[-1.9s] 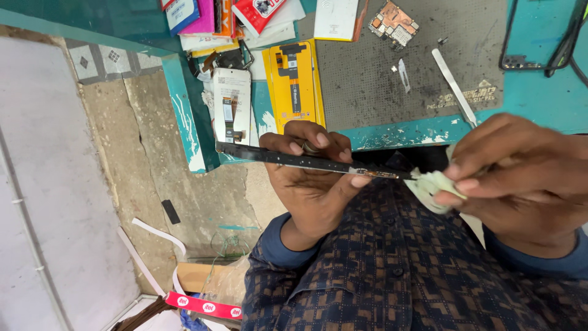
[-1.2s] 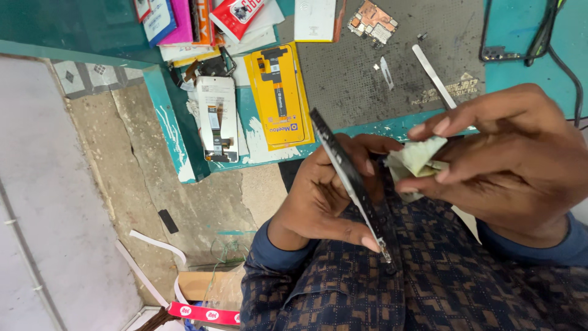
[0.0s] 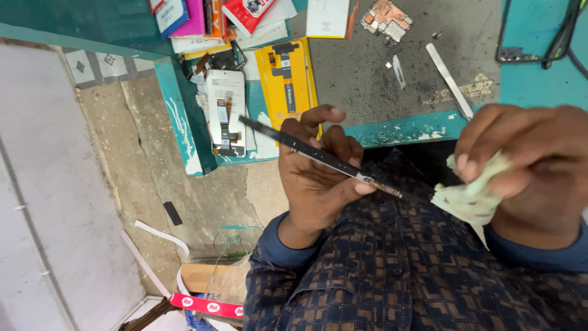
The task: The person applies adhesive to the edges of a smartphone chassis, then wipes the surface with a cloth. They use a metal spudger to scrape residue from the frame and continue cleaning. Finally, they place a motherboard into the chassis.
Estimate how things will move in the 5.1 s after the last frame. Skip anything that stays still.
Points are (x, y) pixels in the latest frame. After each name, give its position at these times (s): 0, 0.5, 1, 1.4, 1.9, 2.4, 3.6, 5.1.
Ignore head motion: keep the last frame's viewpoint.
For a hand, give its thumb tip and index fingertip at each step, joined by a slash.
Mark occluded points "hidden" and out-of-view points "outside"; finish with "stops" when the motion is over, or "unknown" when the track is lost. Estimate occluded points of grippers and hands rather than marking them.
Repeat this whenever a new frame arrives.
black and silver phone chassis: (331, 163) (306, 188) (312, 213) (309, 212) (310, 231) (316, 253) (293, 225) (286, 234)
stained pale green cloth: (473, 195) (392, 191) (390, 192) (386, 193) (383, 203) (385, 244) (371, 194) (377, 184)
left hand: (372, 188)/(322, 146) (363, 186)/(300, 167) (301, 199)/(297, 189) (287, 202)/(297, 190) (299, 225)/(293, 211) (288, 252)/(293, 246) (305, 220)/(276, 211) (299, 214)/(267, 215)
right hand: (484, 187)/(498, 163) (393, 225)/(392, 200) (396, 218)/(395, 197) (392, 226)/(390, 203) (386, 217)/(391, 207) (378, 248)/(385, 246) (374, 224)/(374, 205) (376, 216)/(381, 197)

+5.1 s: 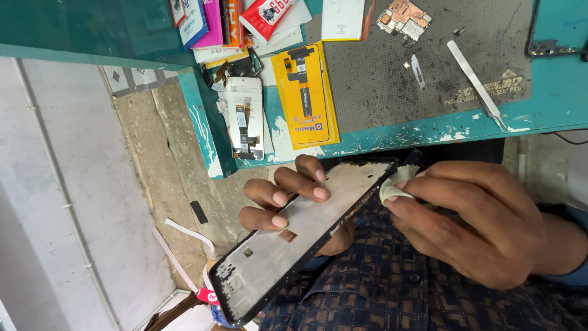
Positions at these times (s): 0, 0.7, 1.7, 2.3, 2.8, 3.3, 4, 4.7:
black and silver phone chassis: (301, 237) (298, 249) (289, 206) (315, 218) (316, 243) (308, 192) (327, 212) (320, 129)
stained pale green cloth: (395, 188) (389, 204) (408, 202) (372, 211) (370, 225) (367, 188) (481, 213) (567, 71)
left hand: (313, 218)/(283, 218) (292, 246)/(279, 237) (316, 198)/(271, 192) (338, 206)/(293, 205) (287, 244)/(292, 232) (332, 184)/(289, 190) (346, 219)/(305, 191) (334, 137)/(312, 109)
right hand: (394, 221)/(398, 201) (390, 228)/(399, 209) (406, 228)/(416, 206) (373, 238)/(381, 219) (371, 228)/(372, 231) (386, 213)/(385, 192) (503, 209)/(510, 198) (561, 74)/outside

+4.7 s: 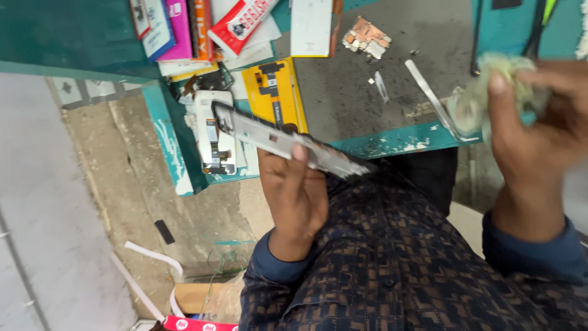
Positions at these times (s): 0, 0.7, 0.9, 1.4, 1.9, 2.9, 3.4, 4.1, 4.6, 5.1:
black and silver phone chassis: (289, 143) (337, 83) (333, 78) (342, 111) (371, 140) (378, 148) (373, 152) (375, 160) (378, 163) (371, 159)
stained pale green cloth: (496, 92) (482, 47) stops
left hand: (303, 151)/(282, 124) (324, 118)/(311, 87) (331, 122)/(315, 89) (296, 138)/(278, 109) (325, 177)/(308, 155) (331, 188)/(315, 170) (325, 187)/(309, 167) (327, 192)/(312, 176) (327, 200)/(311, 179) (324, 193)/(307, 173)
right hand: (493, 92)/(515, 84) (405, 110)/(404, 69) (408, 105)/(399, 64) (415, 118)/(427, 57) (421, 114)/(429, 79) (422, 116)/(436, 101) (426, 124)/(435, 93) (422, 138)/(432, 121) (429, 142)/(433, 130) (422, 132)/(429, 114)

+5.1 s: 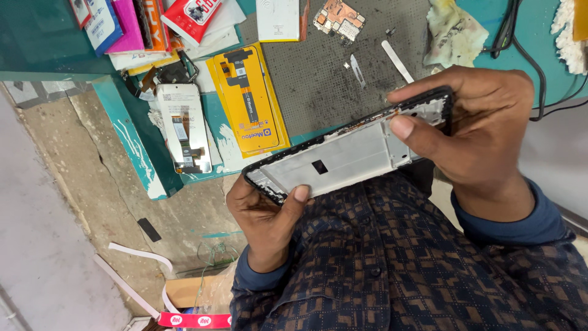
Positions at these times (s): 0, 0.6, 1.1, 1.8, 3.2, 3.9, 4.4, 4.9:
black and silver phone chassis: (347, 148) (350, 149) (353, 155) (376, 191) (373, 205) (370, 207) (363, 202) (360, 201)
left hand: (302, 186)/(283, 166) (304, 188)/(287, 170) (303, 191)/(285, 170) (354, 215)/(350, 196) (362, 216)/(349, 210) (363, 226)/(354, 222) (360, 225)/(368, 216) (358, 223)/(364, 213)
right hand: (397, 118)/(404, 98) (400, 115)/(406, 103) (411, 124)/(414, 113) (417, 212)/(418, 175) (424, 235)/(416, 209) (413, 237)/(418, 203) (406, 237)/(408, 203) (402, 238)/(405, 204)

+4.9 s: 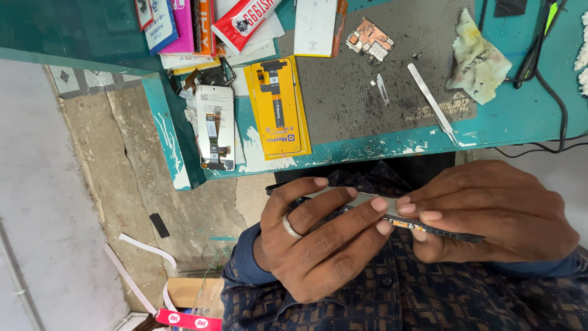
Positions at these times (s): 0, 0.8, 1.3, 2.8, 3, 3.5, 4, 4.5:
black and silver phone chassis: (379, 211) (377, 202) (366, 204) (342, 138) (334, 136) (331, 140) (336, 139) (338, 149)
tiny silver phone component: (373, 83) (373, 83) (373, 83) (373, 83) (373, 83) (386, 83) (400, 84) (414, 85)
left hand: (376, 232)/(383, 222) (372, 211)/(361, 192) (336, 202)/(304, 149) (341, 157)/(319, 128) (336, 153)/(315, 127) (334, 157)/(312, 132) (339, 158)/(318, 132) (340, 170)/(321, 139)
right hand: (417, 254)/(423, 218) (410, 212)/(419, 182) (408, 186)/(406, 161) (380, 162)/(372, 133) (390, 128)/(395, 115) (376, 93)/(378, 82) (389, 93)/(389, 91) (427, 84)/(423, 87)

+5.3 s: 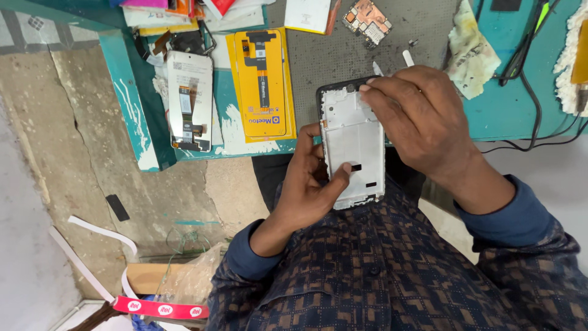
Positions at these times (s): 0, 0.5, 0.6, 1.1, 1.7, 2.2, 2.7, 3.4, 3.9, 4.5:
black and silver phone chassis: (353, 143) (358, 145) (359, 146) (361, 147) (364, 154) (361, 155) (360, 157) (340, 117) (341, 106) (345, 104)
left hand: (349, 166)/(336, 129) (354, 168)/(341, 128) (353, 170)/(341, 130) (353, 172)/(344, 131) (352, 178)/(343, 136) (354, 176)/(342, 134) (350, 177)/(347, 139) (340, 142)/(320, 108) (336, 153)/(316, 117) (349, 163)/(314, 113)
right hand: (371, 101)/(367, 88) (369, 96)/(374, 85) (370, 97)/(377, 84) (377, 105)/(373, 96) (396, 116)/(392, 104) (381, 108)/(381, 96) (389, 104)/(383, 82) (354, 150)/(372, 91) (367, 127)/(389, 94) (384, 89)/(391, 83)

